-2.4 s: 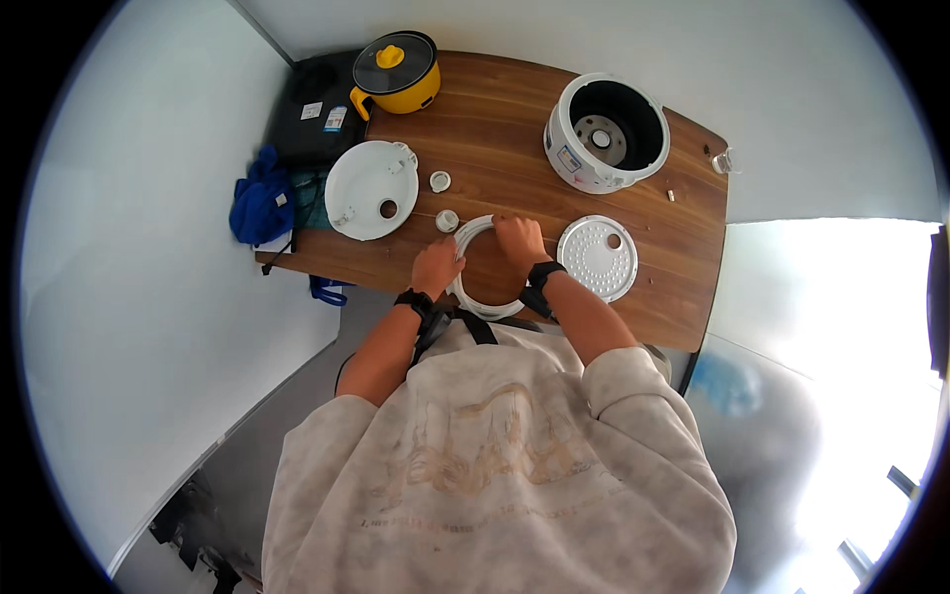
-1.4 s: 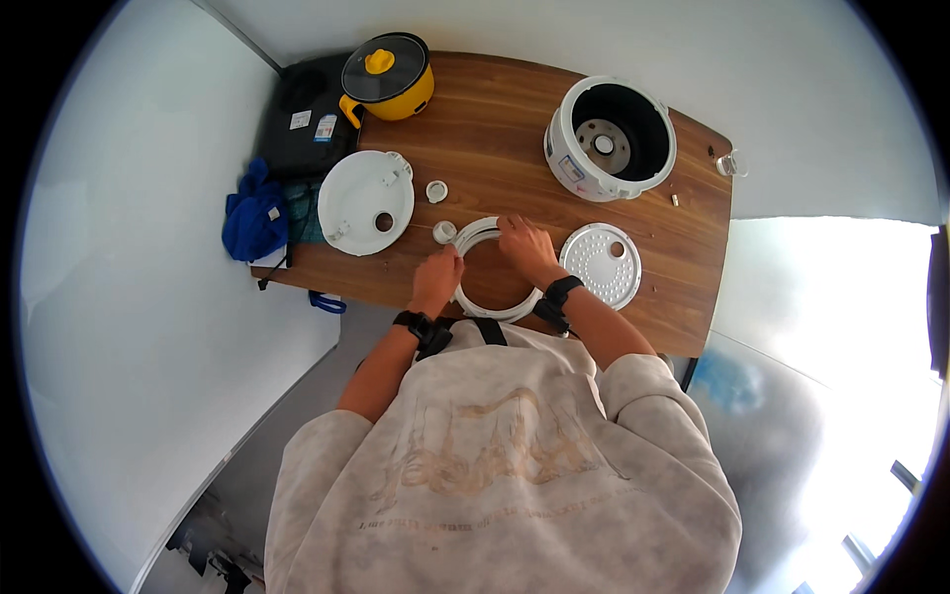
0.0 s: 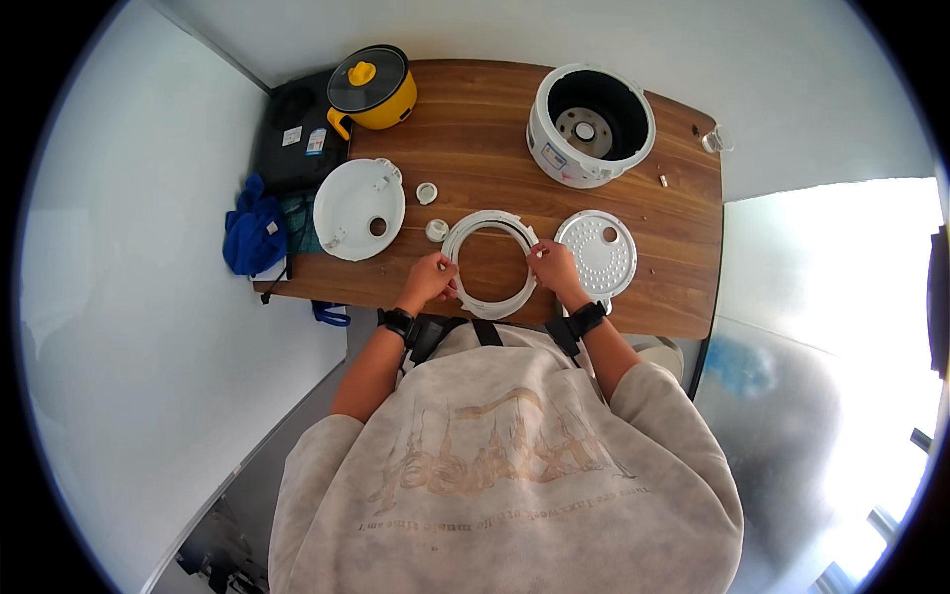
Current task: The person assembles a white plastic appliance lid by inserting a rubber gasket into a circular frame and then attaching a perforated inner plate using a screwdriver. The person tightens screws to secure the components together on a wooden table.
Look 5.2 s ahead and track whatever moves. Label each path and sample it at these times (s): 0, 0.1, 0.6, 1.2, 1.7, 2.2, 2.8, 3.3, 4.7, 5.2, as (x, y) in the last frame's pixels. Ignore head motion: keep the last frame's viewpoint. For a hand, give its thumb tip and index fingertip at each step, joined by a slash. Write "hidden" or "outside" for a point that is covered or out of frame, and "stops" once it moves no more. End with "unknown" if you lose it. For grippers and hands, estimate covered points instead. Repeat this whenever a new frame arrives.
white plastic ring frame: (491, 264) (492, 265) (492, 263) (492, 260) (493, 257) (493, 257) (493, 255) (493, 255) (493, 245) (496, 243)
pale rubber gasket ring: (491, 266) (492, 268) (492, 263) (492, 261) (493, 260) (495, 262) (495, 252) (497, 255) (495, 245) (499, 243)
left hand: (457, 266)/(452, 271) (458, 267)/(455, 272) (456, 264)/(453, 268) (455, 265)/(452, 268) (456, 255)/(448, 255) (456, 264)/(443, 245) (464, 260)/(458, 257) (466, 268)/(461, 256) (459, 248)/(454, 234) (461, 264)/(459, 252)
right hand: (530, 257)/(532, 255) (531, 256)/(533, 254) (532, 253)/(535, 248) (533, 255)/(537, 250) (531, 250)/(541, 245) (524, 277)/(542, 266) (525, 261)/(534, 249) (531, 258)/(542, 245) (530, 258)/(537, 267) (528, 248)/(535, 263)

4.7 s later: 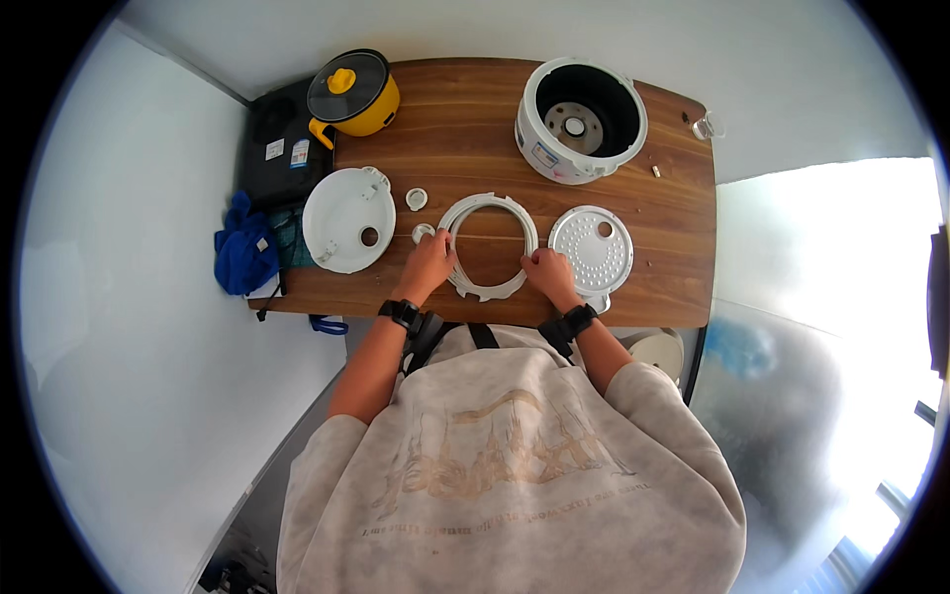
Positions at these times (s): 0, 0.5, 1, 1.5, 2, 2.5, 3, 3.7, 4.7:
left hand: (452, 252)/(446, 238) (455, 268)/(453, 256) (462, 277)/(470, 263) (465, 276)/(468, 274) (471, 284)/(471, 281) (467, 284)/(468, 281) (465, 285)/(469, 280) (465, 288)/(468, 282) (470, 274)/(472, 270)
right hand: (524, 257)/(532, 266) (522, 247)/(530, 262) (534, 248)/(544, 243) (536, 242)/(547, 233) (533, 242)/(538, 236) (528, 240)/(535, 232) (523, 256)/(534, 249) (521, 255)/(526, 263) (527, 232)/(539, 235)

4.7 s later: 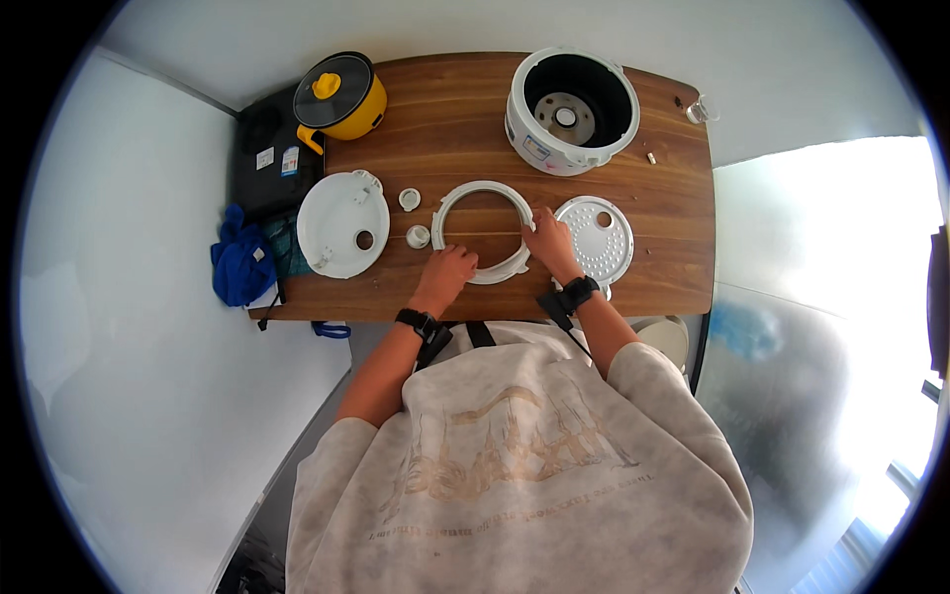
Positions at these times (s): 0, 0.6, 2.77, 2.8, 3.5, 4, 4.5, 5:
left hand: (468, 272)/(470, 268) (471, 278)/(469, 268) (472, 275)/(476, 274) (472, 275)/(476, 274) (440, 263)/(429, 263) (438, 256)/(434, 262) (445, 264)/(432, 261) (447, 265)/(432, 262)
right hand: (523, 226)/(535, 229) (509, 260)/(516, 260) (512, 259)/(509, 257) (511, 259)/(509, 258) (516, 234)/(525, 215) (523, 230)/(528, 220) (541, 229)/(546, 221) (623, 252)/(632, 253)

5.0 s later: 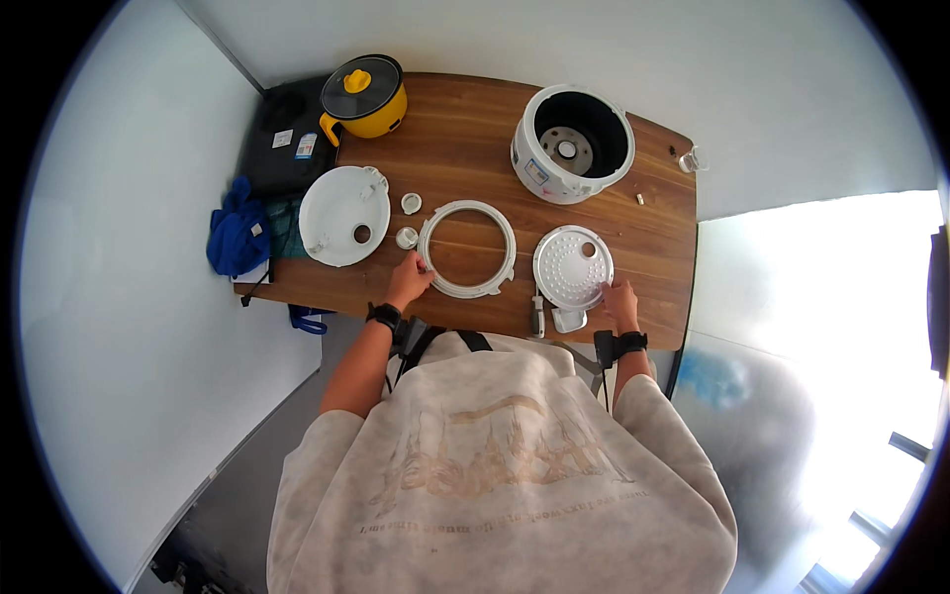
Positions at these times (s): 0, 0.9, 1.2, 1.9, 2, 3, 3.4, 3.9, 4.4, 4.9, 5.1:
white plastic ring frame: (468, 249) (466, 250) (468, 251) (465, 251) (464, 251) (467, 252) (467, 265) (470, 272) stops
round perforated metal plate: (573, 267) (478, 254) (471, 248) (465, 249) (464, 248) (467, 249) (468, 263) (470, 269) stops
right hand: (602, 284)/(611, 287) (521, 241)/(523, 234) (512, 238)/(513, 233) (510, 238)/(511, 223) (511, 240)/(510, 223) (520, 244)/(513, 234) (520, 258)/(516, 254) (518, 272)/(514, 259) stops

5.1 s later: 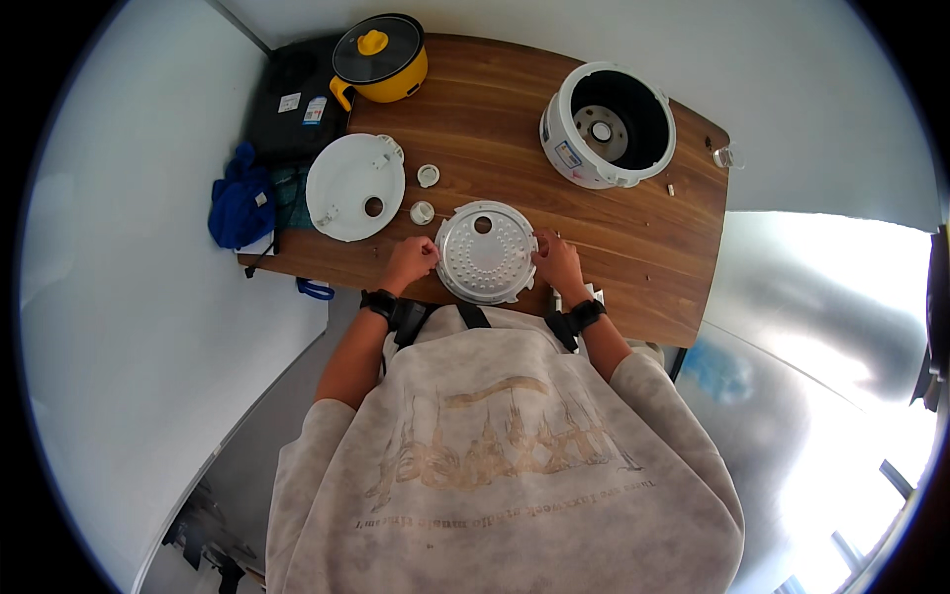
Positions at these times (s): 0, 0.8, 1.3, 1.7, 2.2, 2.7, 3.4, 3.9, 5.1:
left hand: (437, 252)/(435, 258) (437, 255)/(436, 260) (437, 253)/(434, 248) (442, 264)/(435, 259) (437, 248)/(438, 260) (433, 230)/(437, 253) (438, 243)/(435, 251) (440, 249)/(437, 248) (445, 235)/(453, 214)

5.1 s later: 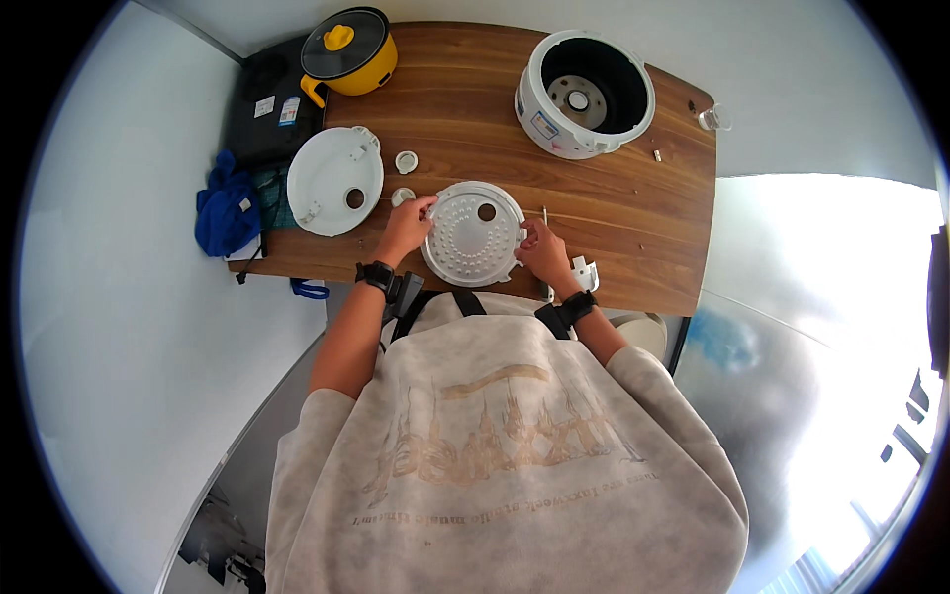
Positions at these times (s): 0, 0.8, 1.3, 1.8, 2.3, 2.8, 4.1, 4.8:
white plastic ring frame: (472, 235) (473, 233) (474, 233) (474, 235) (473, 235) (480, 232) (491, 214) (489, 213)
round perforated metal plate: (473, 233) (474, 233) (475, 233) (476, 234) (476, 235) (485, 233) (493, 213) (491, 212)
left hand: (430, 220)/(436, 199) (422, 235)/(420, 223) (425, 234)/(422, 220) (435, 233)/(432, 211) (433, 238)/(430, 216) (446, 218)/(444, 200) (444, 215)/(452, 200) (445, 211)/(452, 197)
right hand: (518, 251)/(523, 226) (518, 252)/(525, 243) (517, 255)/(524, 247) (516, 252)/(524, 252) (517, 241)/(528, 232) (518, 258)/(529, 264) (522, 248)/(524, 258) (526, 233)/(545, 225)

